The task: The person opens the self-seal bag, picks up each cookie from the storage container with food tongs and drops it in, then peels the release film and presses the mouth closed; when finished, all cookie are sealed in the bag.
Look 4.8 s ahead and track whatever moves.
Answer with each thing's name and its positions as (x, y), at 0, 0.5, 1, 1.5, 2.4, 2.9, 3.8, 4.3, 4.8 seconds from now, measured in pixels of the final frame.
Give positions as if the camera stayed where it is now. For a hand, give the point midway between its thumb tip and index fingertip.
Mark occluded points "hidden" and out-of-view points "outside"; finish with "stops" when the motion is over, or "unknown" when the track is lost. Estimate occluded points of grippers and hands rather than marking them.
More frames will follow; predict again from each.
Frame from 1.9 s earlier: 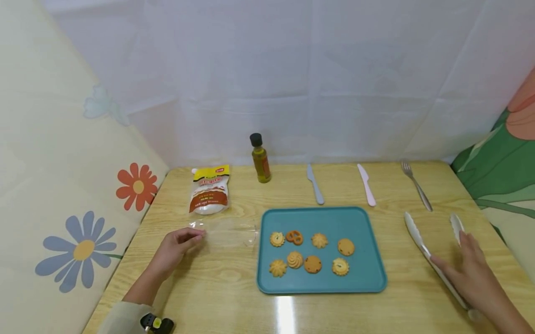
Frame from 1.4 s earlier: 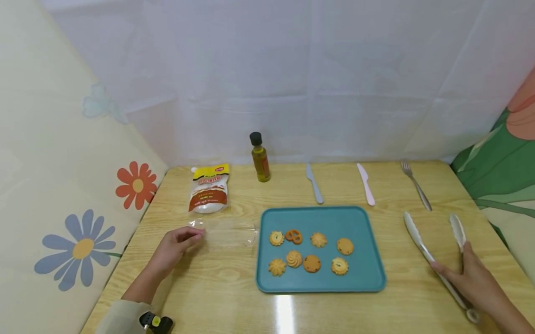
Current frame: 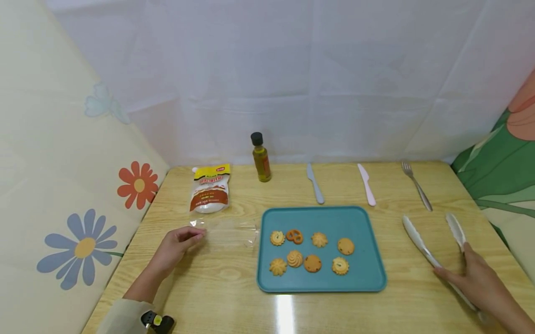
metal food tongs: (449, 263) (452, 261) (441, 246) (416, 235) (390, 244) (386, 247) (384, 249) (384, 248) (380, 243)
right hand: (431, 249) (430, 246) (413, 233) (390, 229) (368, 239) (365, 246) (361, 249) (362, 248) (358, 241)

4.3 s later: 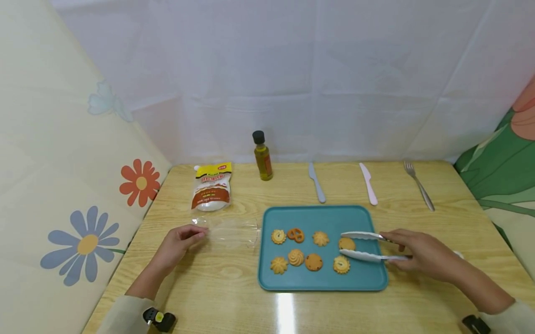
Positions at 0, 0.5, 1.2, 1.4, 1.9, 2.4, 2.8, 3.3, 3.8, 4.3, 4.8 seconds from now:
metal food tongs: (385, 248) (381, 242) (353, 231) (344, 229) (318, 224) (295, 223) (279, 224) (276, 226) (265, 227) (254, 232) (256, 232)
round golden cookie with dark specks: (347, 244) (343, 240) (318, 231) (309, 229) (285, 227) (263, 228) (249, 231) (246, 234) (236, 234) (225, 238) (226, 238)
right hand: (363, 247) (360, 240) (333, 229) (324, 227) (300, 222) (276, 221) (260, 223) (256, 225) (246, 226) (236, 230) (238, 230)

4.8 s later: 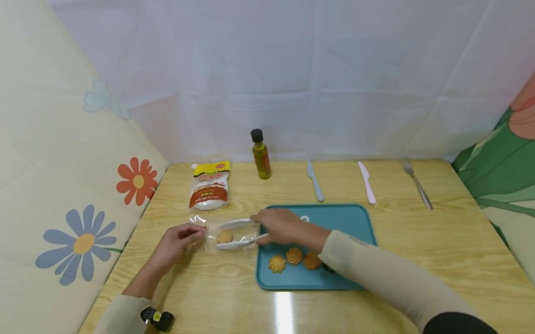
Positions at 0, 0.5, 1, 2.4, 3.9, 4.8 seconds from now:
metal food tongs: (254, 231) (266, 228) (284, 230) (336, 236) (350, 239) (346, 233)
right hand: (236, 229) (249, 225) (265, 228) (318, 235) (331, 238) (328, 231)

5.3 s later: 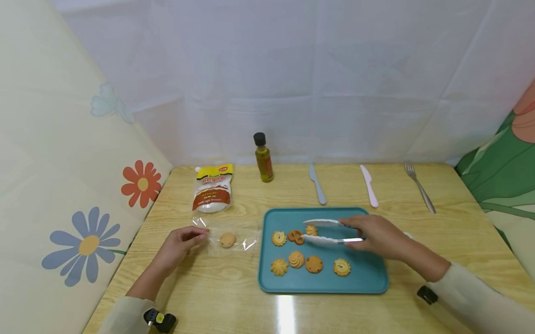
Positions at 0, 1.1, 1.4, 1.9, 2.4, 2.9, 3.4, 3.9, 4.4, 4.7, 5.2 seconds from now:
metal food tongs: (343, 232) (303, 226) (287, 230) (268, 230) (256, 231) (256, 233) (262, 233) (272, 234) (290, 235) (304, 237) (329, 244)
golden flower-shaped cookie: (311, 231) (274, 228) (257, 232) (241, 235) (230, 235) stops
right hand: (324, 231) (285, 226) (269, 228) (249, 229) (238, 229) (237, 231) (243, 231) (254, 232) (273, 234) (287, 237) (312, 243)

